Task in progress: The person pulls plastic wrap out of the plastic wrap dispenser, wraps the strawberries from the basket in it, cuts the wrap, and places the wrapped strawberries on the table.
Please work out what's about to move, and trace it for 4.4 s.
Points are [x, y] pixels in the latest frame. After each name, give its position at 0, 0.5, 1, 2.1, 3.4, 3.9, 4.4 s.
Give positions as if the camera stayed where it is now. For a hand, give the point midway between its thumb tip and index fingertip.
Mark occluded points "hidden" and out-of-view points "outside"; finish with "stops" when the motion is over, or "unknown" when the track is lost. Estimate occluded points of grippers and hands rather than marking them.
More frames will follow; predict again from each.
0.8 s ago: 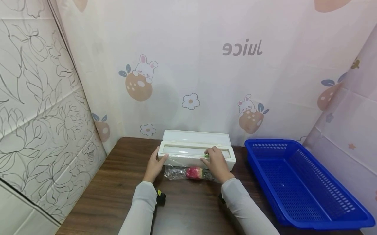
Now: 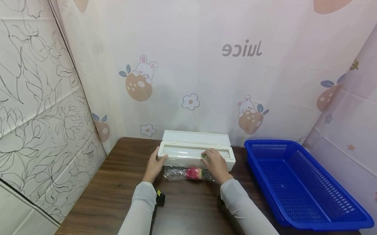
small green slide cutter: [204, 155] [203, 155] [202, 156] [199, 156] [198, 156] stops
right hand: [207, 159] [206, 159] [205, 158] [202, 159] stops

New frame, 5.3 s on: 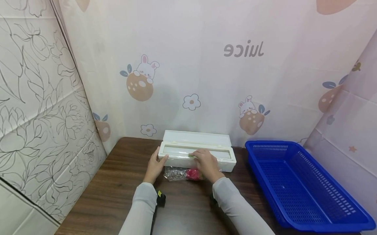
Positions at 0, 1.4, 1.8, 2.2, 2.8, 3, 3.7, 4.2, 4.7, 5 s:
small green slide cutter: [192, 155] [190, 155] [188, 155] [187, 155] [185, 155] [184, 156] stops
right hand: [198, 158] [193, 159] [192, 158] [191, 158] [190, 158] [190, 158] [188, 157] [187, 156] stops

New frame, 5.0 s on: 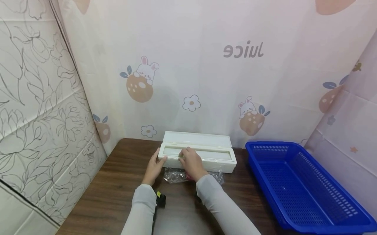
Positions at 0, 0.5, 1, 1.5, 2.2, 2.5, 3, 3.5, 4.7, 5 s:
small green slide cutter: [181, 156] [179, 156] [177, 156] [176, 156] [173, 156] [172, 155] [170, 155] [168, 155] [161, 156] [161, 155]
right hand: [185, 158] [183, 158] [182, 158] [182, 157] [178, 156] [178, 155] [176, 154] [173, 154] [168, 154] [169, 154]

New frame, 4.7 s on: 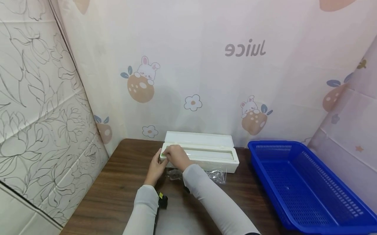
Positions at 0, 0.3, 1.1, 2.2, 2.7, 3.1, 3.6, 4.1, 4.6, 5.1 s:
red strawberry in clear plastic wrap: [192, 177] [192, 177] [192, 177] [196, 176] [196, 176] [197, 174] [195, 177] [198, 187] [201, 198] [201, 196]
left hand: [170, 153] [170, 153] [168, 153] [176, 159] [192, 170] [199, 173] [200, 175] [201, 186] [201, 193] [200, 192]
right hand: [170, 155] [170, 154] [175, 155] [210, 160] [209, 174] [209, 175] [208, 177] [211, 185] [209, 192] [209, 191]

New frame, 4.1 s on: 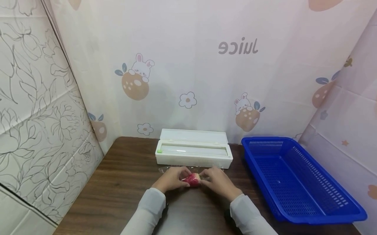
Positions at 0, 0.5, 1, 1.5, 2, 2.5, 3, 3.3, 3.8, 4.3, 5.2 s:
red strawberry in clear plastic wrap: [193, 180] [195, 188] [195, 186] [193, 183] [192, 182] [194, 181] [193, 178] [193, 176] [191, 176] [192, 175] [194, 171]
left hand: [196, 181] [196, 189] [195, 187] [192, 184] [188, 181] [198, 182] [199, 180] [197, 178] [197, 176] [196, 178] [200, 172]
right hand: [206, 180] [204, 187] [204, 187] [204, 182] [203, 181] [203, 179] [202, 174] [202, 173] [199, 177] [201, 176] [206, 169]

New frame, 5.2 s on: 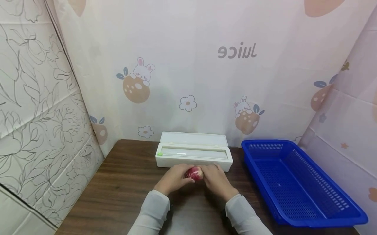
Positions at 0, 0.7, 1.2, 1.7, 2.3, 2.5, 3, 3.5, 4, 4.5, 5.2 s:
red strawberry in clear plastic wrap: [194, 174] [197, 166] [196, 162] [197, 159] [201, 158] [201, 159] [197, 159] [198, 161] [200, 164] stops
left hand: [200, 174] [202, 168] [202, 163] [202, 161] [206, 160] [207, 161] [202, 161] [203, 163] [206, 165] stops
right hand: [206, 171] [212, 163] [214, 165] [210, 164] [197, 168] [197, 169] [213, 159] [211, 161] [209, 165] [205, 167] [203, 169]

